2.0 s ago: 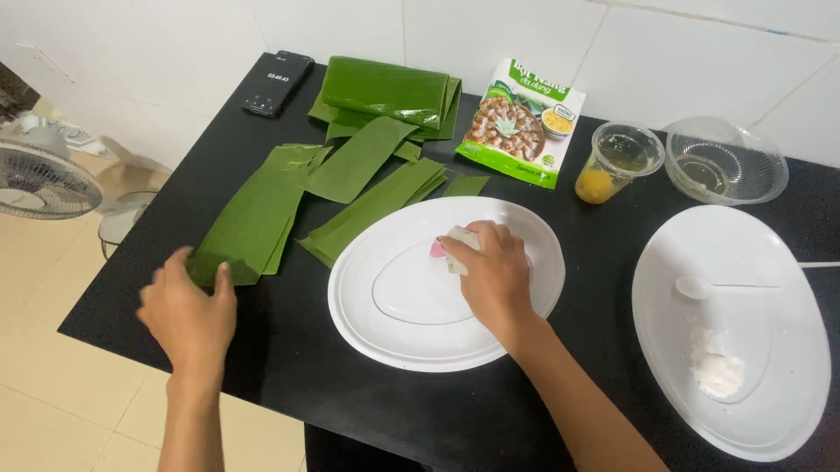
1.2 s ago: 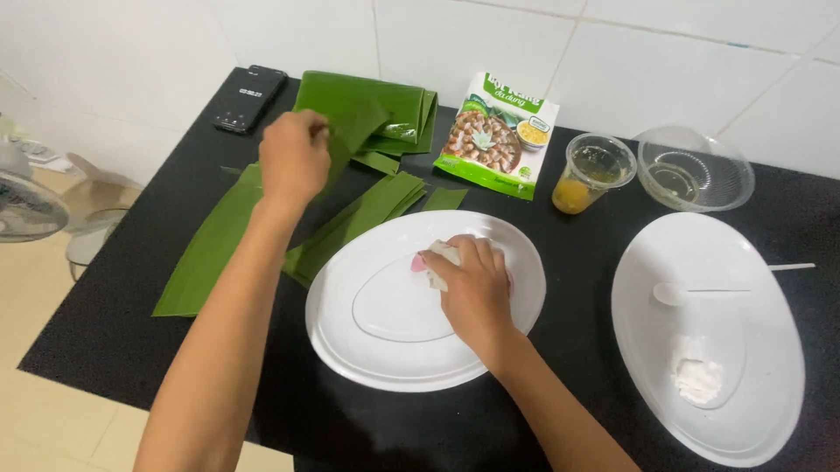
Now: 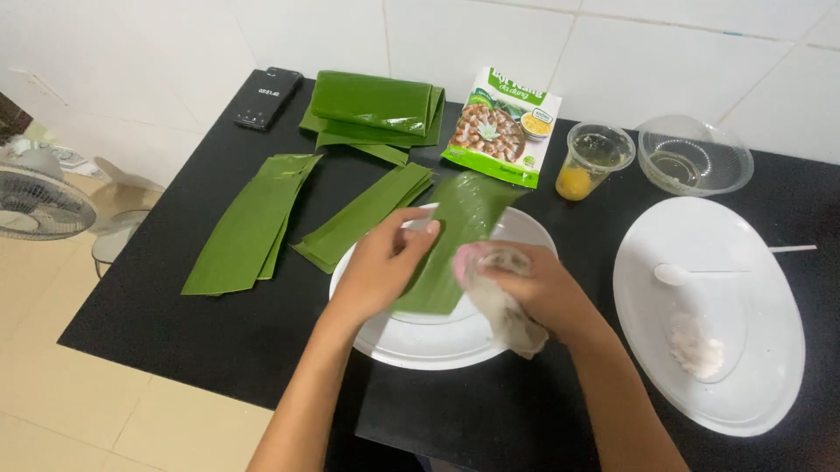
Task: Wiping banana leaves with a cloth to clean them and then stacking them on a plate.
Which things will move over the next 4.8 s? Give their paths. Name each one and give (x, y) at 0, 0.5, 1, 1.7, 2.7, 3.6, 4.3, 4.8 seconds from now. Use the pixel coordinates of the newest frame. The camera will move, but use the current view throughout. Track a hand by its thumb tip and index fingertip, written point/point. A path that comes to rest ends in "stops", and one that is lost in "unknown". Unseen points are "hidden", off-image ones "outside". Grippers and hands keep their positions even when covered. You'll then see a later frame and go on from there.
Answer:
white and pink cloth: (499, 291) (528, 275) (405, 264) (449, 275) (493, 267) (462, 271) (537, 228) (425, 281)
single banana leaf strip: (453, 243) (437, 264) (478, 272) (487, 274) (321, 256) (424, 271) (427, 258) (463, 271)
left hand: (438, 230)/(432, 220) (396, 280)/(394, 289) (392, 277)/(398, 291) (402, 267)/(402, 283) (253, 253)/(267, 270) (384, 262)/(384, 275) (393, 315)/(398, 281) (402, 291)/(393, 251)
right hand: (473, 269)/(465, 247) (528, 260)/(538, 219) (394, 263)/(405, 264) (424, 268)/(421, 264) (468, 248)/(477, 253) (441, 276)/(438, 254) (554, 177)/(564, 194) (403, 277)/(408, 261)

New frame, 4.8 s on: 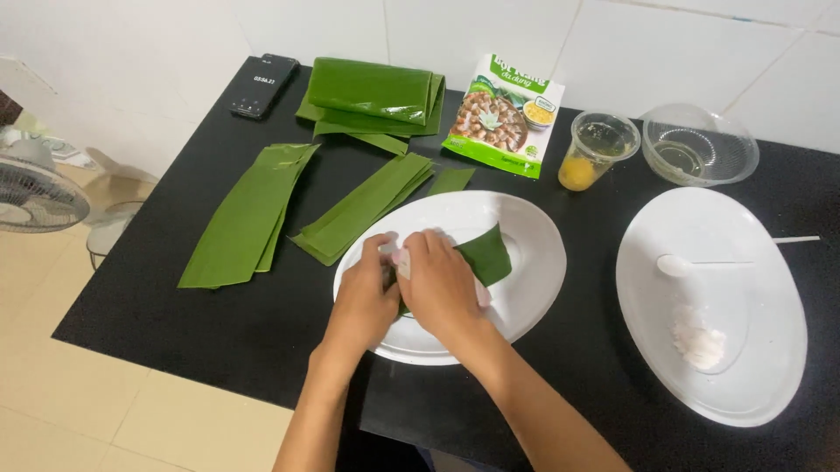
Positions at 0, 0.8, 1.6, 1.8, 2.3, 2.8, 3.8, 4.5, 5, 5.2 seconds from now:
white and pink cloth: (427, 273) (487, 260) (490, 248) (530, 246) (526, 256) (526, 255) (490, 256) (519, 238) (429, 279) (451, 275)
single banana leaf strip: (466, 262) (437, 276) (411, 275) (444, 282) (444, 276) (444, 275) (444, 274) (433, 251) (443, 284) (411, 290)
left hand: (403, 283)/(394, 243) (377, 285)/(390, 263) (401, 316)/(404, 292) (453, 324)/(454, 280) (400, 235)/(397, 228) (400, 241)/(396, 222) (393, 267)/(389, 286) (345, 289)/(371, 270) (374, 323)/(398, 305) (372, 325)/(391, 301)
right hand: (404, 269)/(410, 253) (465, 256)/(468, 244) (481, 227)/(491, 229) (526, 221)/(535, 225) (521, 222)/(532, 225) (519, 225)/(528, 231) (475, 261)/(475, 237) (521, 210)/(526, 209) (394, 278)/(397, 265) (412, 284)/(417, 262)

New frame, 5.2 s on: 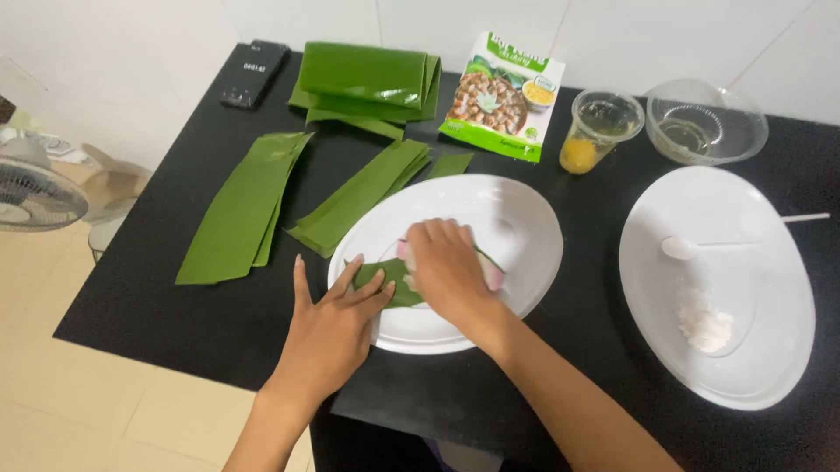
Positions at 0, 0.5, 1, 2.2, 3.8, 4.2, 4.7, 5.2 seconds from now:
white and pink cloth: (450, 262) (522, 242) (504, 225) (524, 338) (388, 254) (531, 175) (491, 266) (442, 249)
empty white oval plate: (445, 264) (445, 264) (445, 264) (445, 264) (410, 193) (409, 230) (400, 186) (452, 264)
single banana leaf strip: (404, 279) (422, 278) (333, 242) (313, 265) stops
left hand: (371, 315)/(390, 291) (364, 321)/(382, 294) (393, 288)/(392, 246) (430, 271)/(432, 237) (390, 304)/(367, 231) (348, 322)/(341, 270) (337, 286)/(330, 240) (394, 316)/(385, 270)
right hand: (411, 273)/(415, 251) (499, 244)/(499, 219) (501, 191)/(507, 194) (492, 331)/(495, 344) (391, 292)/(374, 248) (523, 182)/(519, 170) (528, 249)/(514, 247) (452, 268)/(460, 278)

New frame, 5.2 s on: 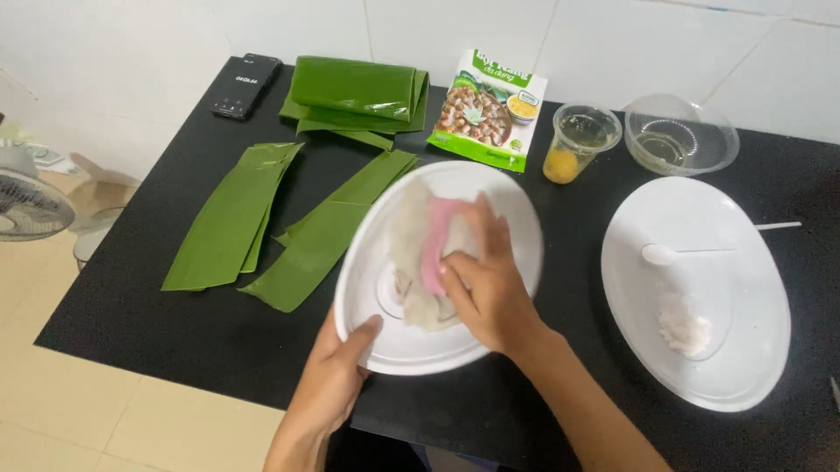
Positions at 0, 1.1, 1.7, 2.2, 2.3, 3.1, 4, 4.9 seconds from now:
white and pink cloth: (428, 252) (495, 309) (382, 407) (520, 243) (480, 221) (500, 431) (530, 304) (528, 225)
empty white oval plate: (438, 267) (367, 221) (338, 199) (280, 211) (254, 212) (398, 272) (452, 256) (452, 256)
left hand: (380, 318)/(372, 273) (314, 287)/(285, 248) (275, 281)/(246, 238) (239, 302)/(195, 275) (223, 308)/(173, 282) (336, 332)/(277, 310) (321, 284)/(315, 279) (342, 220)/(346, 190)
right hand: (438, 271)/(446, 280) (509, 304)/(495, 300) (413, 450)/(375, 417) (530, 267)/(515, 232) (477, 257)/(468, 210) (527, 414)/(518, 439) (547, 288)/(531, 270) (545, 216)/(537, 198)

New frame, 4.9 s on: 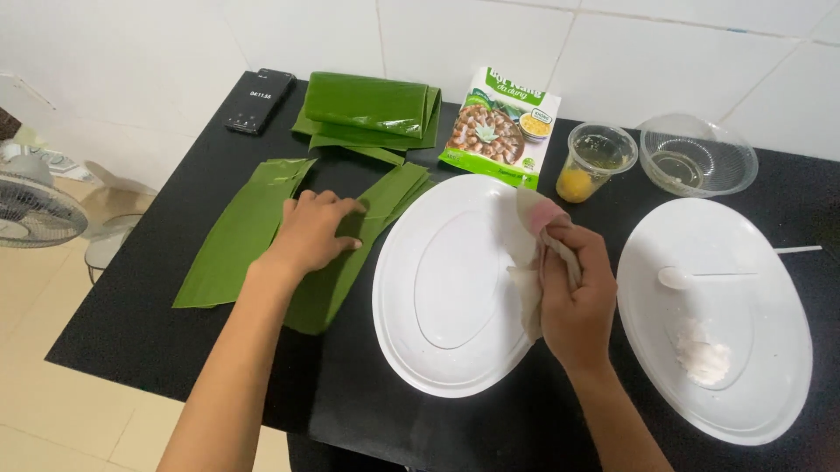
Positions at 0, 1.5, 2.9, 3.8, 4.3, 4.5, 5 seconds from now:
white and pink cloth: (542, 256) (406, 315) (520, 285) (435, 259) (461, 255) (462, 254) (414, 261)
empty white oval plate: (465, 285) (471, 287) (442, 308) stops
single banana leaf strip: (328, 273) (415, 254) (431, 288) (458, 279) (392, 275) (350, 229) (455, 270)
left hand: (352, 242)/(356, 211) (351, 259)/(343, 266) (367, 272)/(365, 282) (402, 272)/(397, 282) (332, 269)/(325, 282) (302, 280)/(307, 269) (395, 316)/(399, 310)
right hand: (559, 248)/(551, 229) (405, 303)/(407, 297) (531, 286)/(520, 283) (432, 266)/(429, 247) (466, 254)/(463, 236) (464, 240)/(465, 225) (422, 257)/(413, 237)

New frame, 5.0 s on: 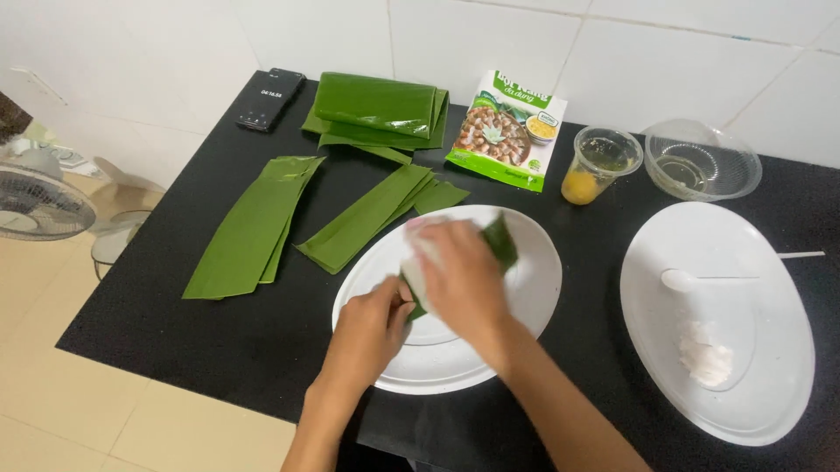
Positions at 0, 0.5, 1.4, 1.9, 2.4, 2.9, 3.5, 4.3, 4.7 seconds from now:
white and pink cloth: (420, 256) (453, 249) (477, 261) (455, 264) (453, 265) (449, 265) stops
single banana leaf strip: (459, 266) (424, 292) (443, 304) (399, 299) (251, 217) (249, 223) (238, 194) (370, 211) (366, 215)
stack of wide banana leaf strips: (249, 228) (249, 228) (249, 228) (249, 228) (249, 228) (246, 230) (237, 200) (369, 216) (363, 220)
left hand: (400, 310)/(405, 305) (383, 307)/(377, 294) (401, 328)/(413, 319) (314, 335)/(339, 311) (182, 267)/(201, 258) (224, 257)/(192, 238) (210, 228)/(190, 211) (369, 236)/(332, 199) (354, 240)/(327, 201)
right hand: (428, 252)/(420, 232) (453, 256)/(452, 237) (469, 246)/(474, 215) (459, 272)/(451, 255) (457, 273)/(449, 256) (454, 268)/(443, 254) stops

